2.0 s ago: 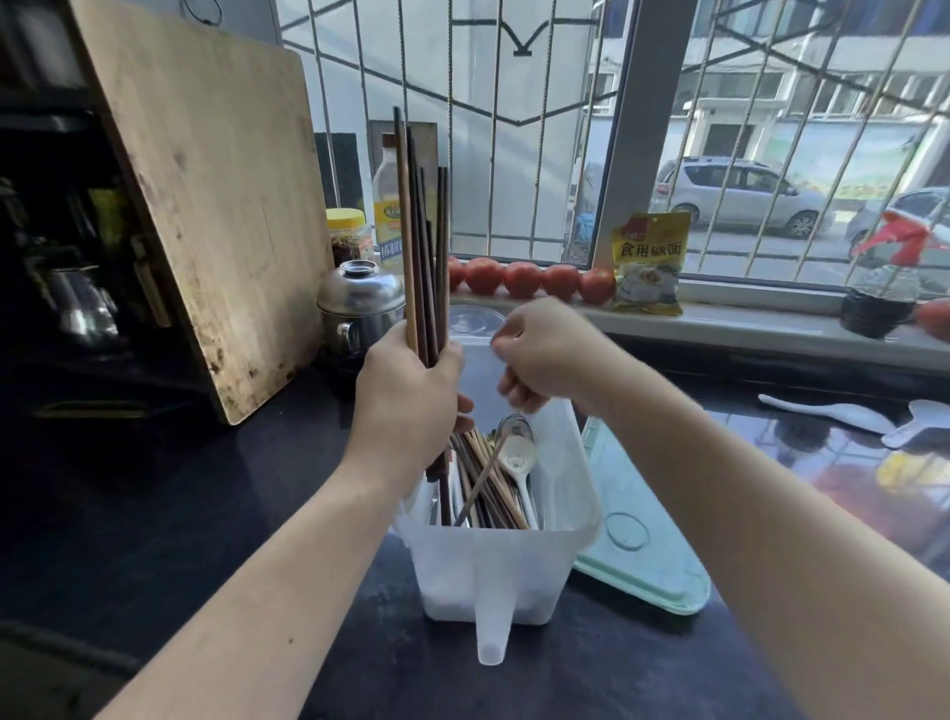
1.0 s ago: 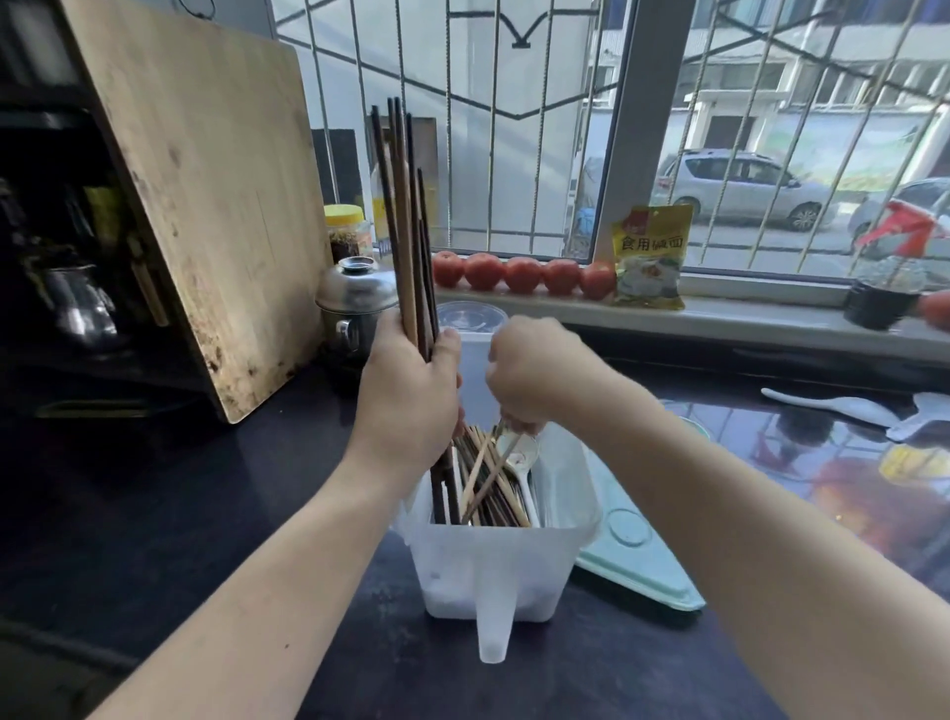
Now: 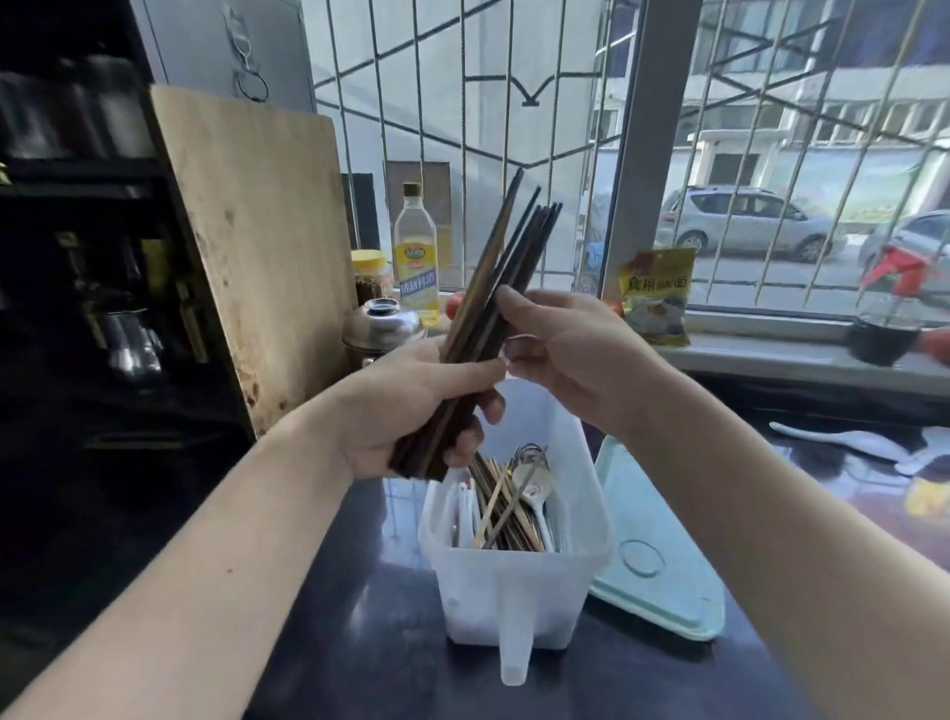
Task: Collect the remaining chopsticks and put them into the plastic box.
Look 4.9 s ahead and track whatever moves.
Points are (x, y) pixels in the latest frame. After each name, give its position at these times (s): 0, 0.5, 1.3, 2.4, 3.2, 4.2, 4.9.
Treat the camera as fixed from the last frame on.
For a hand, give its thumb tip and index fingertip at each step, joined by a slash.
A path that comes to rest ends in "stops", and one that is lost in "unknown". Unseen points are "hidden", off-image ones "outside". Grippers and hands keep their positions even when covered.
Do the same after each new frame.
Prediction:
bundle of wooden chopsticks: (475, 330) (392, 360) (421, 384) (453, 373) (462, 367) (440, 370) (426, 367)
left hand: (507, 368)/(498, 379) (411, 387)/(405, 393) (439, 399)/(440, 402) (475, 391)/(479, 397) (488, 384)/(498, 398) (464, 387)/(468, 404) (439, 387)/(444, 405)
right hand: (500, 290)/(482, 318) (533, 440)/(543, 408) (542, 351)/(547, 358) (548, 314)/(536, 340) (502, 327)/(502, 353) (513, 336)/(519, 363) (531, 395)/(523, 396)

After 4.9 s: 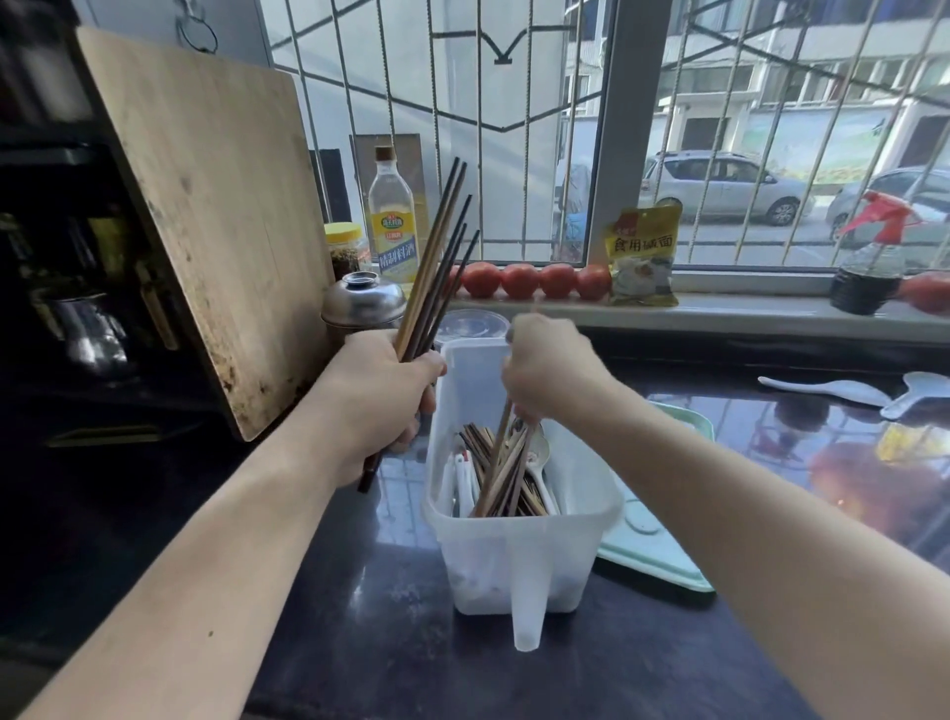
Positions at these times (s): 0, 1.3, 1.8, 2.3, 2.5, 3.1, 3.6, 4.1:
bundle of wooden chopsticks: (416, 334) (418, 336) (436, 335) (412, 348) (419, 350) (408, 344) (429, 351) (423, 357)
left hand: (431, 354)/(438, 373) (445, 350)/(441, 357) (476, 351)/(479, 372) (428, 342)/(427, 372) (430, 351)/(439, 375) (421, 350)/(430, 369) (433, 368)/(455, 366) (440, 367)/(461, 377)
right hand: (526, 360)/(518, 361) (505, 404)/(512, 413) (487, 292)/(475, 308) (530, 387)/(519, 392) (515, 394)/(528, 411) (570, 252)/(564, 275) (546, 412)/(541, 425) (559, 285)/(542, 297)

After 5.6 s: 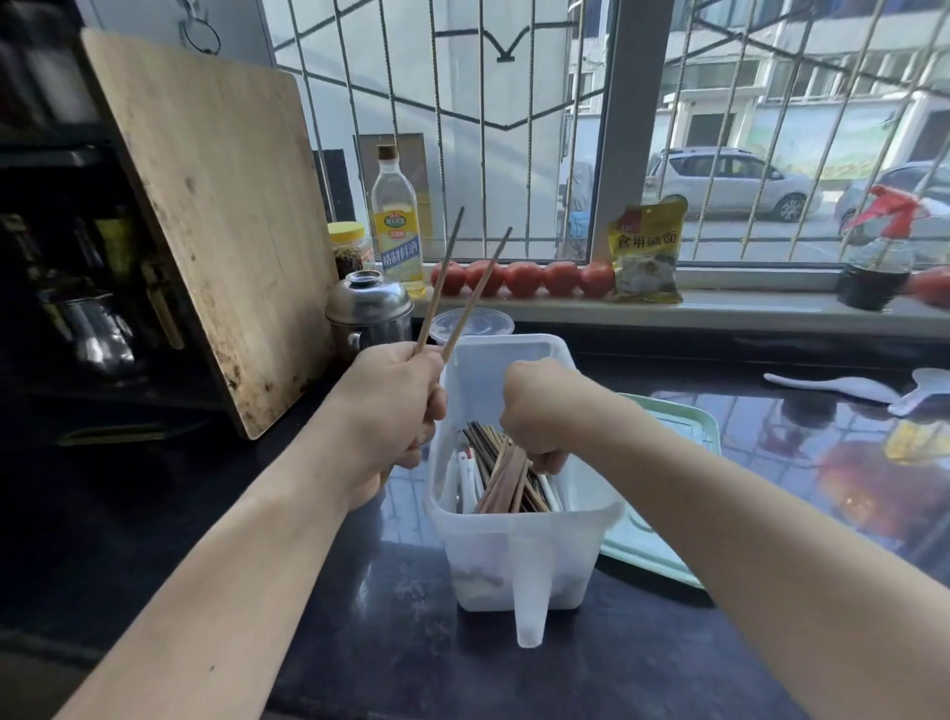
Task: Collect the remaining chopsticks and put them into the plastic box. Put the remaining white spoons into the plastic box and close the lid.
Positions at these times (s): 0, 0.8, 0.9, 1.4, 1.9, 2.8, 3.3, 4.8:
bundle of wooden chopsticks: (430, 344) (509, 463) stops
white plastic rice spoon: (836, 384) (836, 384) (836, 384) (836, 384) (836, 384) (839, 368) (794, 302) (477, 400)
white plastic rice paddle: (923, 387) (923, 387) (923, 387) (923, 387) (923, 387) (923, 387) (912, 397) (597, 501)
left hand: (430, 356)/(451, 373) (419, 338)/(449, 355) (426, 351)/(455, 354) (479, 361)/(504, 381) (481, 351)/(514, 351) (785, 387)/(781, 386) (779, 356)/(788, 343) (412, 378)/(430, 378)
right hand: (539, 425)/(538, 438) (541, 402)/(533, 376) (548, 418)/(543, 423) (580, 285)/(567, 302) (578, 328)/(578, 346) outside (919, 429)/(908, 416) (578, 399)/(572, 397)

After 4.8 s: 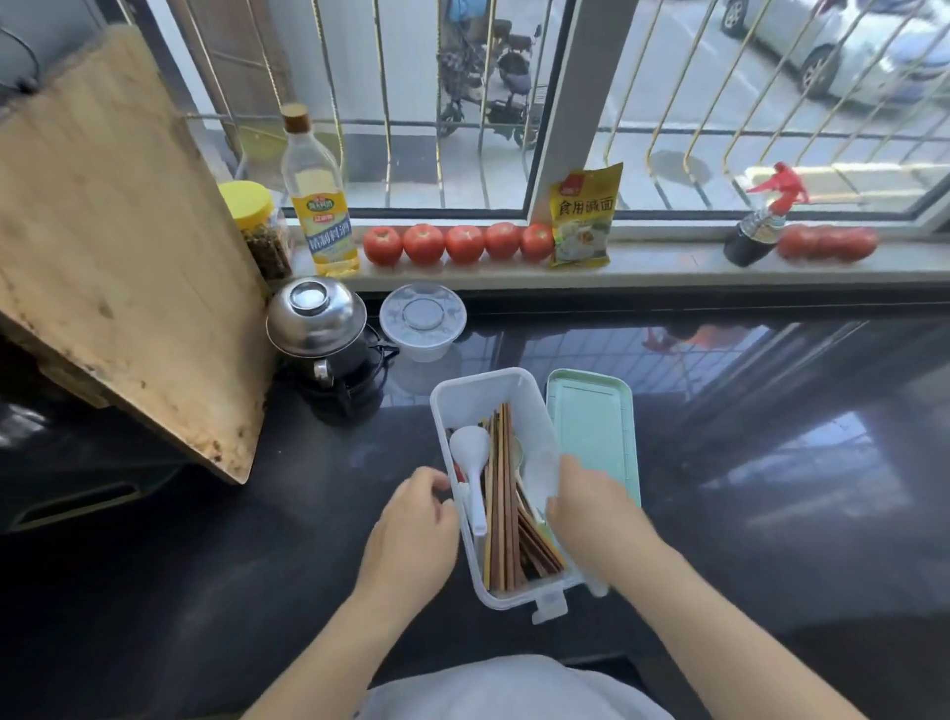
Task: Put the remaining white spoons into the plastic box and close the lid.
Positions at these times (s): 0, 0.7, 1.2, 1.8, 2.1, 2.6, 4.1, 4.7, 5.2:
white plastic rice paddle: (591, 572) (482, 499) (489, 460) (535, 500) (535, 500) (535, 500) hidden hidden hidden
mint green box lid: (594, 445) (594, 445) (594, 445) (594, 445) (587, 449) (627, 387) (503, 484) (559, 480) (605, 463)
translucent plastic box with handle: (505, 490) (505, 490) (505, 490) (505, 490) (505, 490) (505, 490) (505, 490) (556, 495) (597, 482)
left hand: (443, 494)/(450, 478) (467, 532)/(468, 523) (472, 537)/(476, 540) (470, 537)/(478, 537) (473, 532)/(480, 533) (470, 481)/(457, 452) (475, 522)/(487, 494) (572, 537)/(542, 517) (562, 427)/(540, 374)
right hand: (571, 492)/(566, 489) (506, 514)/(506, 514) (497, 497)/(493, 493) (632, 481)/(629, 481) (652, 500)/(653, 511) (722, 410)/(705, 407) (576, 482)/(572, 474) (482, 449)/(490, 398) (626, 573)/(621, 489)

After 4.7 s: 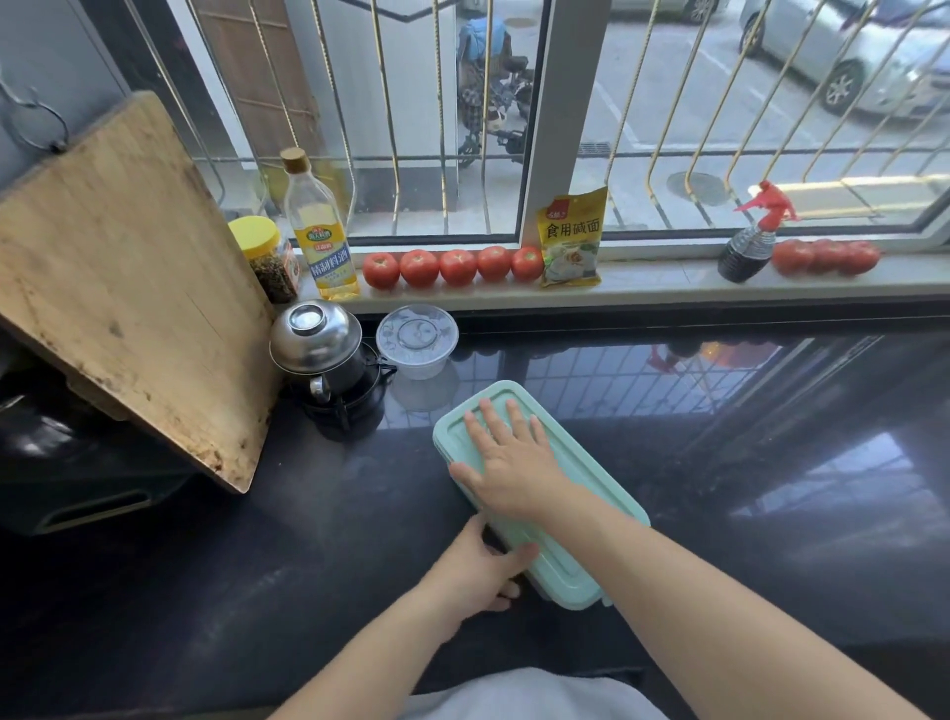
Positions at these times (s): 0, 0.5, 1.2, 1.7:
mint green box lid: (540, 493) (595, 474) outside outside
translucent plastic box with handle: (536, 508) (582, 495) outside outside
left hand: (538, 546)/(515, 527) (538, 439)/(519, 389) (942, 397)/(940, 359) outside
right hand: (458, 460)/(470, 411) (601, 587)/(597, 501) outside outside

